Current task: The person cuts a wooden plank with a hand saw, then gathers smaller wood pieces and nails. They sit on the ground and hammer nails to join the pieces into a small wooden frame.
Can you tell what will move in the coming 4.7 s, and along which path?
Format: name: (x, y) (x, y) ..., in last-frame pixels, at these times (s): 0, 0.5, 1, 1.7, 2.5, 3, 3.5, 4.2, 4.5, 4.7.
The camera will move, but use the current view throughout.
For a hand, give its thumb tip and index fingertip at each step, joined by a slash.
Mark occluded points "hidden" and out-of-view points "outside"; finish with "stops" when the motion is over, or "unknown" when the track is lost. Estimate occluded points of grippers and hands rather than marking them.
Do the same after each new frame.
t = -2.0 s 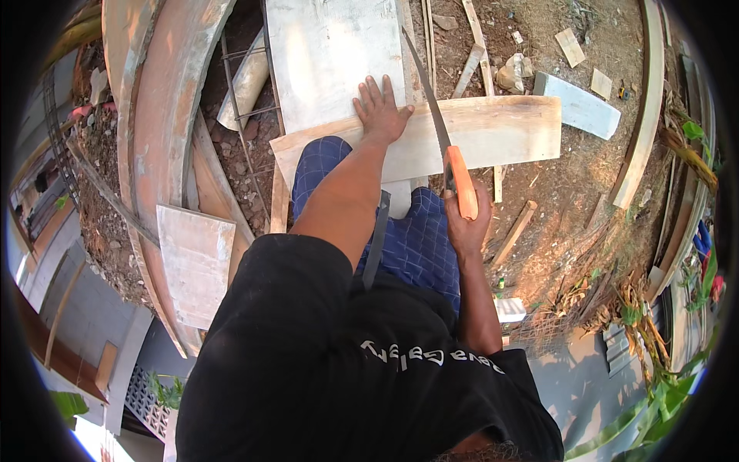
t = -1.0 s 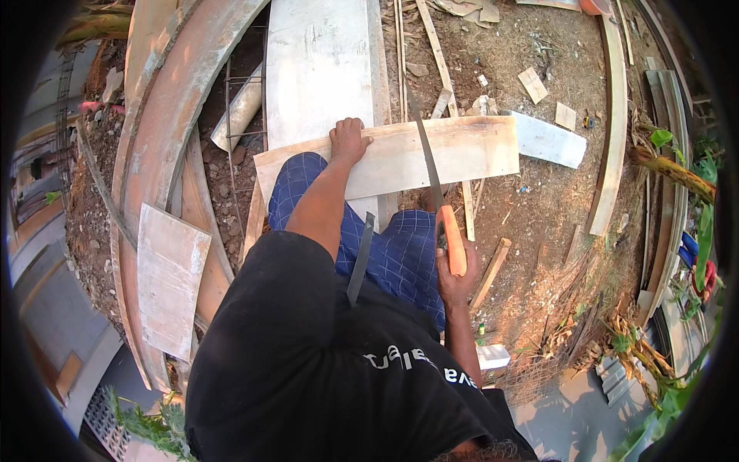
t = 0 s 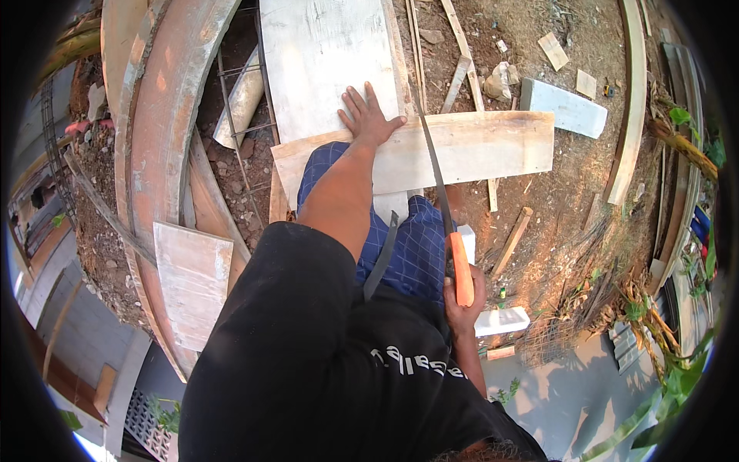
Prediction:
hand saw with orange handle: (447, 214) (432, 140) (431, 141) (445, 208) (431, 149) (435, 157) (434, 157) (450, 223) (436, 162) (448, 223)
right hand: (447, 281)/(460, 270) (439, 194)/(451, 182) (443, 187)/(450, 179) (453, 275)/(464, 257) (439, 195)/(447, 188) (446, 207)/(452, 198) (447, 204)/(450, 198) (460, 282)/(467, 262) (449, 213)/(452, 209) (456, 283)/(462, 270)

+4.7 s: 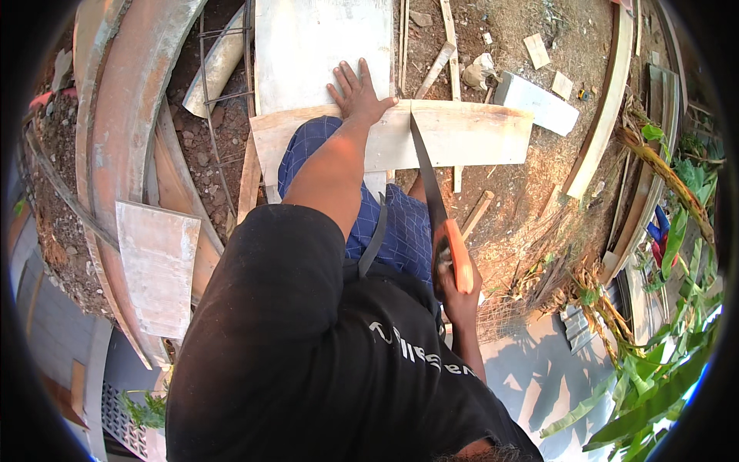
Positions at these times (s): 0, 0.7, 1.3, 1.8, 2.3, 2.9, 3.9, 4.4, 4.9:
hand saw with orange handle: (436, 208) (442, 238) (426, 173) (426, 179) (427, 181) (425, 186) (433, 209) stops
right hand: (442, 266)/(448, 254) (446, 296)/(454, 280) (427, 215)/(429, 214) (425, 221)/(428, 219) (426, 224)/(429, 225) (422, 229)/(425, 225) (421, 248)/(428, 247) (422, 238)/(427, 235) (422, 246)/(428, 243)

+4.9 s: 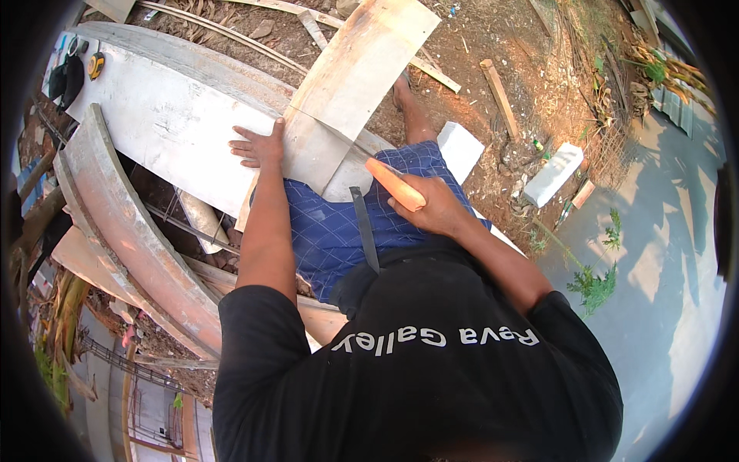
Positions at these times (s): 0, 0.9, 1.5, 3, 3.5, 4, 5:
hand saw with orange handle: (372, 164) (379, 170) (379, 172) (448, 219) (460, 225) (456, 219) (457, 230)
right hand: (398, 203)/(405, 193) (398, 197)/(405, 190) (403, 205)/(408, 193) (492, 284)/(508, 280) (495, 287)/(507, 280) (486, 285)/(488, 268) (485, 287)/(486, 268)

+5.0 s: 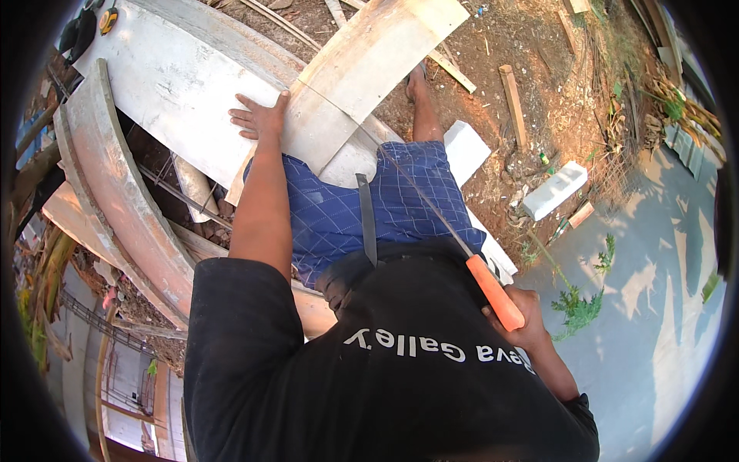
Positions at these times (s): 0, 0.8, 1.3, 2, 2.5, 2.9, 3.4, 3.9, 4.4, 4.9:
hand saw with orange handle: (453, 234) (391, 174) (389, 158) (419, 101) (517, 105) (510, 82) (483, 62) stops
wide wooden board: (298, 141) (298, 141) (298, 141) (298, 141) (298, 141) (298, 141) (281, 172) (269, 91) outside hidden
right hand: (473, 298)/(477, 279) (410, 211)/(421, 202) (406, 187)/(415, 182) (452, 145)/(453, 133) (517, 146)/(515, 140) (496, 107)/(502, 94) (509, 120)/(506, 108) (546, 75)/(540, 67) (543, 16)/(538, 13) unknown

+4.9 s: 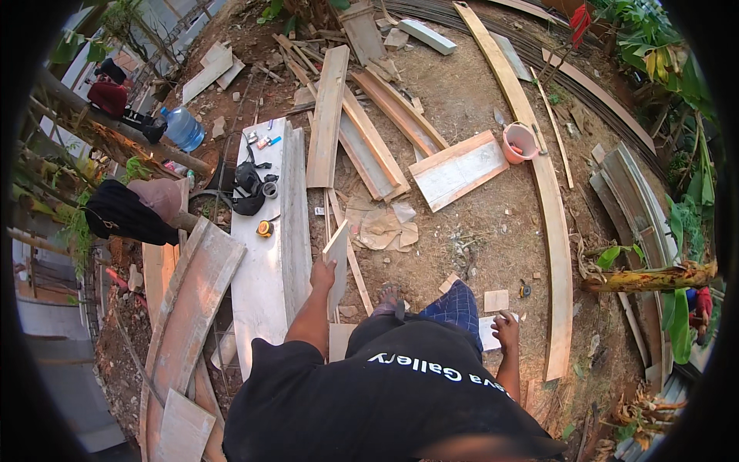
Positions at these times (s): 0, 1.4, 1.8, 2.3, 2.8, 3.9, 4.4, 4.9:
wide wooden board: (336, 261) (431, 126) (457, 154) (454, 116) (409, 28) (432, 61) (428, 60) (440, 69)
left hand: (335, 263)/(325, 261) (431, 145)/(418, 147) (456, 168)/(444, 171) (456, 127)/(448, 134) (413, 39)/(403, 45) (444, 65)/(445, 74) (444, 63)/(432, 64) (451, 60)/(445, 65)
right hand: (497, 319)/(499, 313) (535, 194)/(532, 195) (556, 129)/(554, 131) (519, 84)/(517, 88) (496, 66)/(495, 70) (446, 27)/(444, 29) (418, 50)/(416, 54) (389, 71)/(393, 72)

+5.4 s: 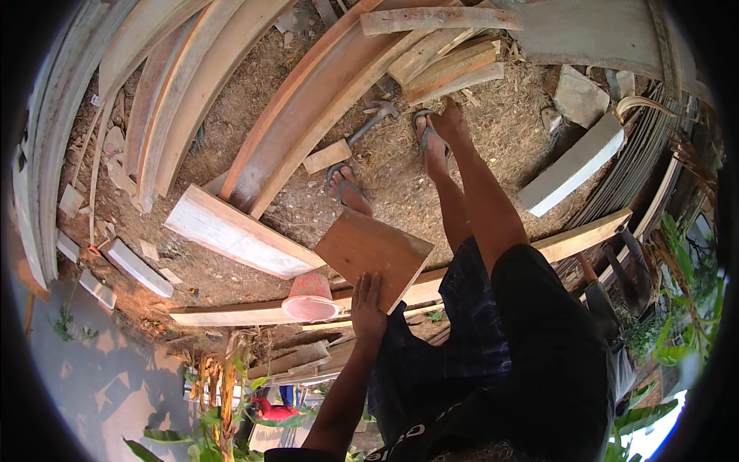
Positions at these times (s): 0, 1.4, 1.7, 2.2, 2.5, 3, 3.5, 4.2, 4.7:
wide wooden board: (374, 256) (382, 256) (382, 256) (384, 258) (384, 257) (381, 254) (382, 255) (372, 251) (355, 267)
short reddish wood block: (450, 79) (465, 96) (466, 150) (460, 138) stops
yellowish wood batten: hidden (451, 113) (451, 113) (451, 113) (455, 115) (443, 89) (431, 57) (509, 154) (606, 291)
long brown wood batten: (432, 49) (432, 49) (432, 49) (432, 49) (432, 49) (432, 49) (432, 49) (472, 135) (547, 188)
left hand: (377, 299)/(378, 276) (385, 299)/(386, 274) (384, 300)/(386, 275) (385, 300)/(385, 276) (396, 298)/(383, 277) (387, 297)/(386, 274) (387, 300)/(386, 277) (377, 290)/(372, 267) (359, 306)/(351, 284)
right hand: (438, 113)/(444, 100) (466, 97)/(462, 89) (464, 152)/(458, 141) (456, 101)/(452, 87) (458, 119)/(453, 103) (453, 108)/(462, 81) (421, 53)/(443, 48) (510, 144)/(487, 135) (572, 205)/(543, 194)

